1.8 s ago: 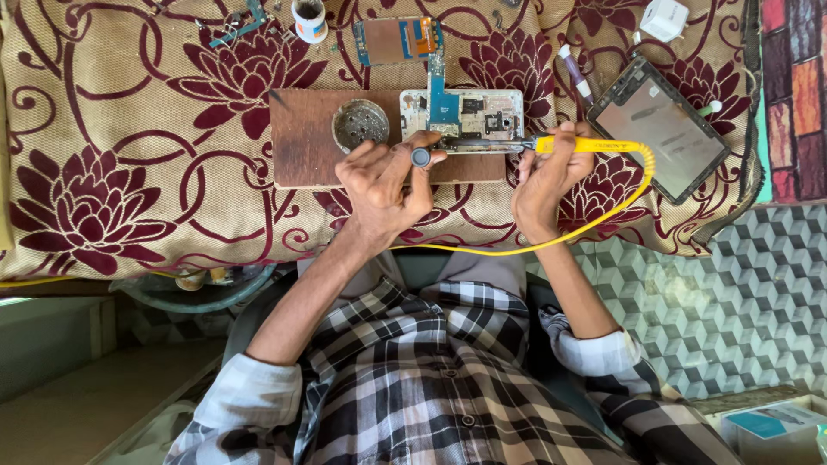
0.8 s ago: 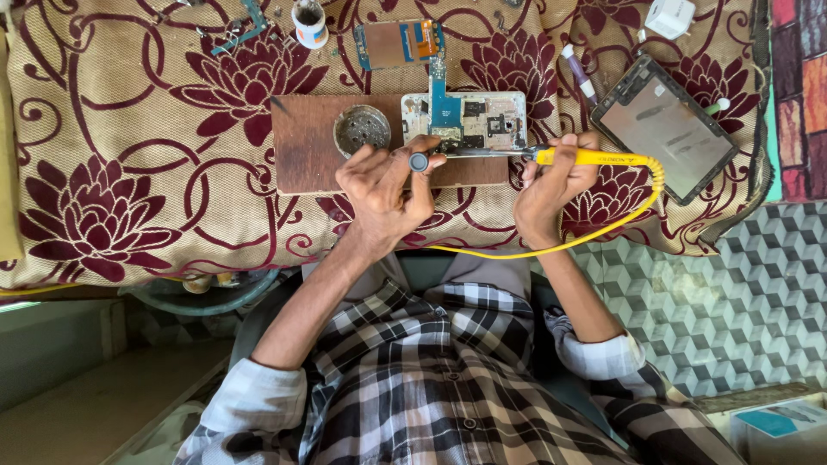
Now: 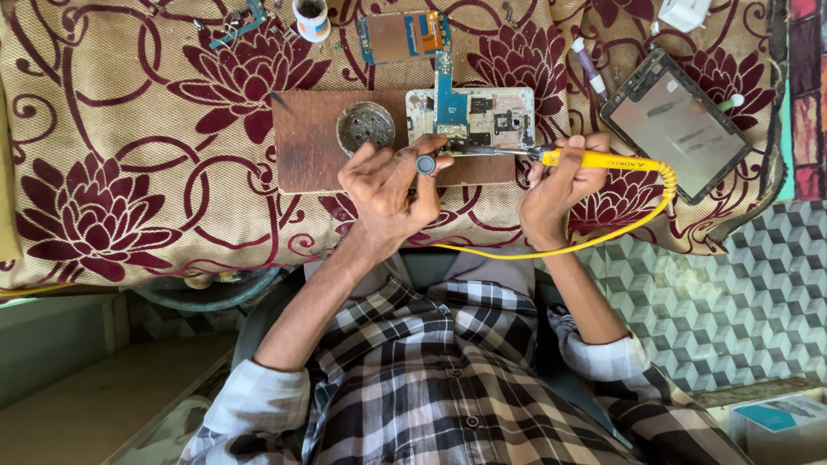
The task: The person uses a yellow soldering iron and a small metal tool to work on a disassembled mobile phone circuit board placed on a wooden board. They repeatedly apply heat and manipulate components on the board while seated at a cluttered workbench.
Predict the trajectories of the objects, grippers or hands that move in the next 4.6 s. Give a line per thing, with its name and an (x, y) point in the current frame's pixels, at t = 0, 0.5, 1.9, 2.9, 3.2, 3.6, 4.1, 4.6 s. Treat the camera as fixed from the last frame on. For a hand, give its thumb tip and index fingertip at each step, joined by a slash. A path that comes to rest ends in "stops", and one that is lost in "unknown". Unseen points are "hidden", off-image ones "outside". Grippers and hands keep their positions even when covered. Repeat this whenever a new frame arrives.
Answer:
yellow soldering iron: (557, 158) (554, 159) (552, 152) (575, 132) (569, 140) (580, 148) (576, 141) (572, 151)
right hand: (579, 138)/(571, 151) (572, 140)/(565, 154) (568, 133)/(561, 147) (605, 120)/(575, 133) (584, 118)/(576, 137) (600, 135)/(591, 139) (592, 126)/(586, 130) (585, 131)/(579, 149)

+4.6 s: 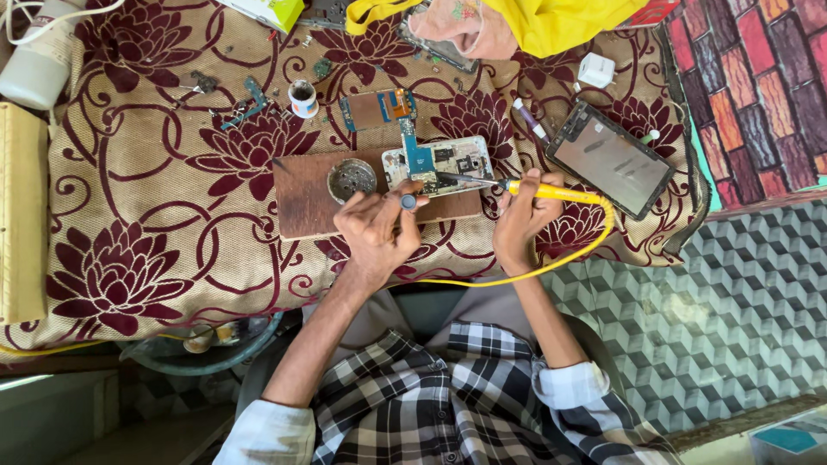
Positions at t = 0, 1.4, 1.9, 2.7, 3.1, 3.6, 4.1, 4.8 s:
yellow soldering iron: (523, 189) (509, 209) (508, 203) (511, 200) (508, 198) (495, 205) (512, 199) (502, 198)
right hand: (530, 172)/(529, 186) (518, 194)/(515, 207) (518, 189)/(515, 203) (521, 188)/(510, 193) (515, 192)/(508, 196) (498, 195)/(496, 199) (524, 185)/(513, 198) (508, 189)/(504, 197)

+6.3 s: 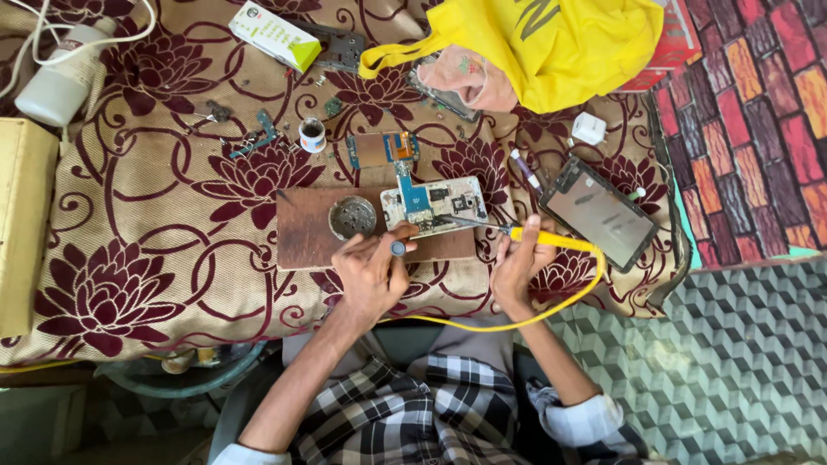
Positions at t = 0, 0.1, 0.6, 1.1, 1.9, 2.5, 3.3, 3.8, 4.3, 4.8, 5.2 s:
small screwdriver with gray-blue cap: (398, 248) (399, 249) (399, 253) (403, 255) (407, 257) (409, 259) (409, 261) (411, 259) (412, 260) (408, 259) (405, 255)
right hand: (535, 218)/(525, 234) (534, 221)/(527, 235) (530, 220)/(515, 217) (532, 223)/(520, 228) (530, 220)/(516, 228) (531, 220)/(515, 226) (531, 221)/(518, 228) (531, 220)/(518, 227) (527, 221)/(522, 231) (526, 226)/(521, 235) (521, 237)/(520, 242)

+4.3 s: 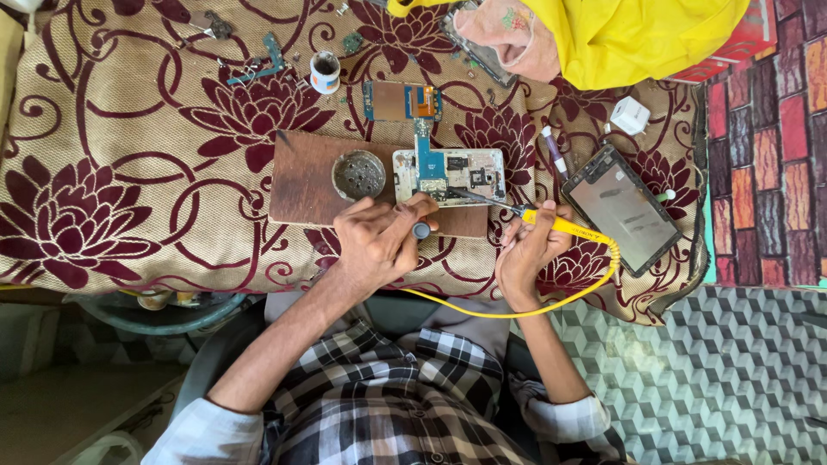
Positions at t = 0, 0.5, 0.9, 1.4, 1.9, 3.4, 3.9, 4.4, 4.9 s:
yellow soldering iron: (536, 218) (532, 223) (528, 226) (533, 227) (544, 215) (502, 240) (407, 220) (411, 213) (421, 210)
small screwdriver with gray-blue cap: (421, 230) (417, 228) (415, 224) (417, 225) (412, 221) (451, 266) hidden hidden hidden
left hand: (410, 219)/(427, 206) (403, 220)/(425, 204) (399, 224)/(423, 203) (402, 224)/(426, 203) (394, 217)/(425, 197) (445, 268)/(449, 268) (417, 277)/(413, 273) (419, 280)/(409, 275) (419, 278)/(415, 267)
right hand: (550, 204)/(541, 214) (547, 210)/(540, 218) (540, 221)/(537, 226) (546, 216)/(540, 221) (554, 217)/(547, 206) (500, 245)/(514, 233) (396, 226)/(408, 211) (400, 215)/(410, 204) (411, 211)/(419, 204)

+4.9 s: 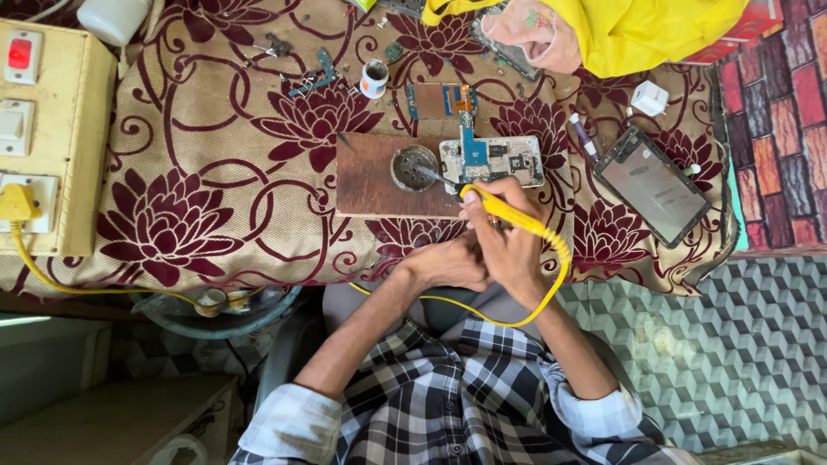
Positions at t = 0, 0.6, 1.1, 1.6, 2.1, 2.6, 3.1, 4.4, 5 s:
yellow soldering iron: (478, 196) (479, 192) (478, 191) (492, 177) (478, 191) (468, 187) (555, 205) (585, 208) (580, 215)
small screwdriver with gray-blue cap: hidden hidden hidden hidden hidden hidden (491, 242) (462, 194) (449, 199)
left hand: (465, 270)/(462, 259) (473, 269)/(479, 257) (472, 268)/(470, 259) (474, 267)/(483, 255) (473, 266)/(479, 254) (461, 273)/(455, 266) (475, 265)/(492, 255) (456, 216)/(484, 190) (447, 208)/(475, 193)
right hand: (470, 197)/(476, 191) (471, 193)/(477, 186) (469, 190)/(474, 187) (484, 174)/(487, 174) (470, 181)/(477, 187) (457, 182)/(466, 183) (557, 201)/(566, 189) (600, 203)/(577, 196) (592, 210)/(579, 204)

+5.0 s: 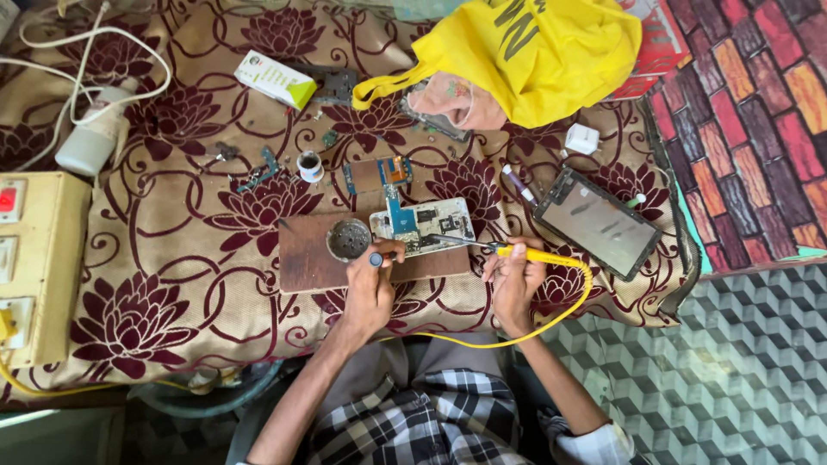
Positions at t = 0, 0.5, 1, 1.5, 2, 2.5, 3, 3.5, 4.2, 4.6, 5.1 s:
yellow soldering iron: (512, 252) (500, 254) (489, 253) (492, 256) (491, 259) (490, 265) (487, 271) (506, 257) (505, 259) (500, 246) (488, 253)
small screwdriver with gray-blue cap: (377, 258) (368, 252) (367, 252) (367, 257) (370, 255) (372, 256) (372, 257) (358, 252) (374, 253) (369, 255) (347, 244)
left hand: (379, 266)/(398, 250) (375, 256)/(372, 233) (375, 258)/(376, 232) (375, 257)/(390, 247) (379, 261)/(385, 254) (377, 267)/(388, 250) (374, 271)/(389, 250) (370, 259)/(372, 223) (376, 274)/(378, 217) (375, 270)/(377, 226) (357, 251)/(361, 232)
right hand: (521, 246)/(510, 242) (506, 251)/(494, 244) (493, 250)/(487, 244) (498, 254)/(489, 246) (490, 258)/(487, 249) (489, 264)/(487, 254) (482, 271)/(486, 262) (519, 254)/(506, 248) (517, 255)/(503, 252) (512, 236)/(500, 238) (494, 244)/(486, 245)

